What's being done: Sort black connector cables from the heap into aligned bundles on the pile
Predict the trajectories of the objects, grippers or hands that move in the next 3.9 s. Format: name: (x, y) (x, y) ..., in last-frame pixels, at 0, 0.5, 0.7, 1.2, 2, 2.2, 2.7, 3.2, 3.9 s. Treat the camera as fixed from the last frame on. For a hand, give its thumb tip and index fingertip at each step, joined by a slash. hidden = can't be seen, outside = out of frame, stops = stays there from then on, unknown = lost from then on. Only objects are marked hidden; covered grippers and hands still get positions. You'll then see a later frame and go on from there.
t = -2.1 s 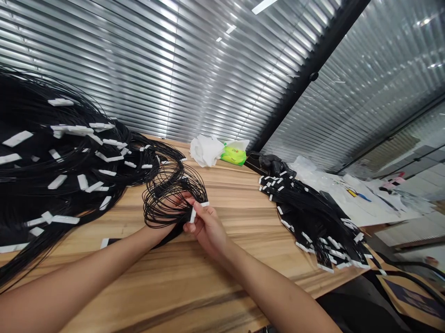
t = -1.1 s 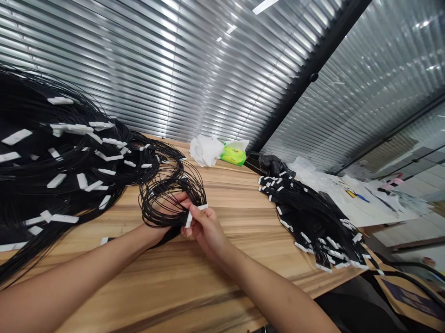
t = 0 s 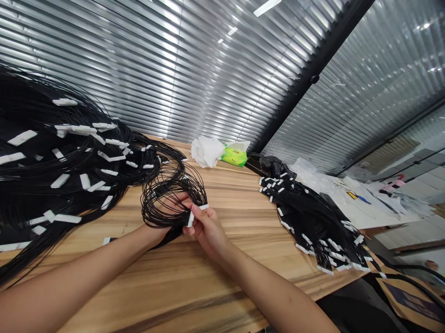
black multi-wire cable with white connectors: (175, 192) (184, 187) (190, 185) stops
right hand: (194, 205)/(182, 206) (205, 195)/(194, 195) (208, 194)/(198, 192) (203, 199)/(193, 196) (211, 194)/(203, 191) (209, 194)/(202, 191) (206, 195)/(199, 194) (203, 196)/(196, 196) (211, 192)/(208, 190)

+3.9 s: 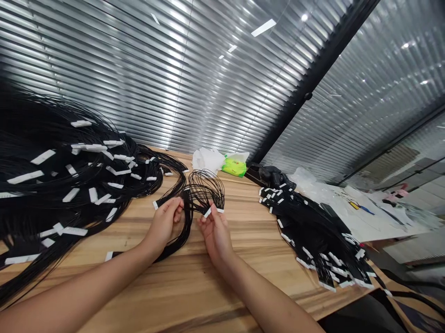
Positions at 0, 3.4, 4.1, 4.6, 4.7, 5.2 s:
left hand: (182, 196)/(182, 206) (199, 209)/(198, 204) (195, 213)/(197, 211) (197, 212)/(194, 213) (197, 212)/(193, 213) (196, 210)/(195, 208)
right hand: (212, 204)/(209, 202) (202, 211)/(194, 211) (211, 206)/(202, 203) (208, 209)/(200, 204) stops

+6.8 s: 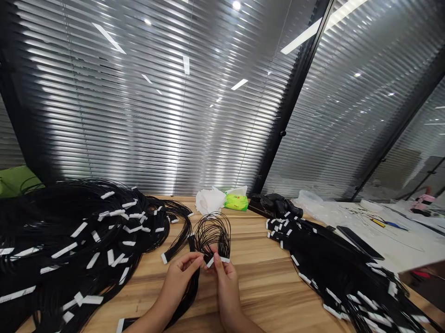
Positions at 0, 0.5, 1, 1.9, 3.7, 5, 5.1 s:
black multi-wire cable with white connectors: (196, 240) (198, 239) (197, 242) (198, 241) (184, 264) (193, 249) (197, 243)
left hand: (203, 256)/(204, 255) (204, 255)/(204, 255) (207, 257)/(206, 257) (200, 254)/(199, 264) (205, 265)/(201, 271) (207, 260)/(207, 258) (209, 260)/(210, 254)
right hand: (215, 253)/(210, 248) (215, 251)/(209, 248) (215, 253)/(208, 248) (212, 254)/(208, 250) (205, 268)/(199, 269) (211, 257)/(204, 257) (221, 248)/(214, 246)

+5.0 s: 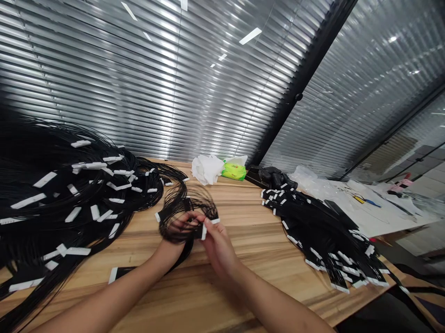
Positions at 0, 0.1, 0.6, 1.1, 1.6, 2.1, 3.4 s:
black multi-wire cable with white connectors: (185, 210) (191, 204) stops
left hand: (200, 220)/(200, 219) (203, 221)/(204, 216) (199, 221)/(200, 217) (199, 219)/(199, 215) (198, 222)/(197, 218) (198, 222)/(196, 229) (198, 220)/(197, 234)
right hand: (206, 218)/(198, 218) (216, 210)/(209, 208) (212, 212)/(205, 208) (208, 214)/(201, 210) (204, 214)/(198, 213) (204, 213)/(200, 212) (213, 207)/(207, 205)

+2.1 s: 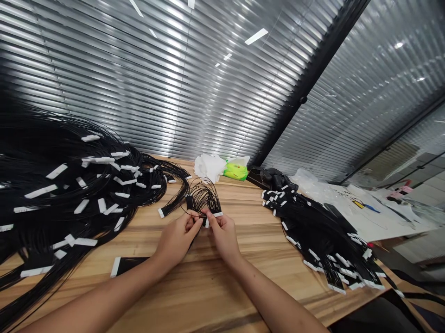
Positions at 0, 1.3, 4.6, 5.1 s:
black multi-wire cable with white connectors: (193, 201) (194, 201) (190, 214) (179, 222)
left hand: (200, 219)/(198, 225) (201, 217)/(199, 231) (197, 217)/(194, 209) unknown
right hand: (207, 210)/(202, 209) (216, 205)/(210, 202) (208, 212)/(205, 214) (198, 223)/(190, 228)

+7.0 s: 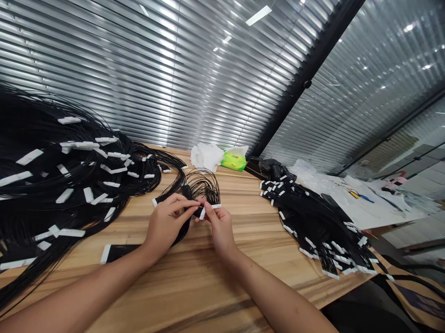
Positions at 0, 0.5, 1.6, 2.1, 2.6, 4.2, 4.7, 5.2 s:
black multi-wire cable with white connectors: (189, 191) (191, 190) (185, 190) (186, 191) (182, 188) (176, 223) (169, 233) (183, 210)
left hand: (196, 206)/(200, 203) (193, 207)/(197, 206) (191, 210)/(191, 210) (191, 211)/(186, 217) (175, 195)/(167, 192) (186, 208)/(187, 201) unknown
right hand: (205, 201)/(197, 200) (205, 201)/(195, 199) (197, 205)/(191, 207) (214, 194)/(210, 190) (209, 198)/(209, 196) (203, 215)/(194, 224) (190, 225)/(182, 239) (206, 209)/(196, 215)

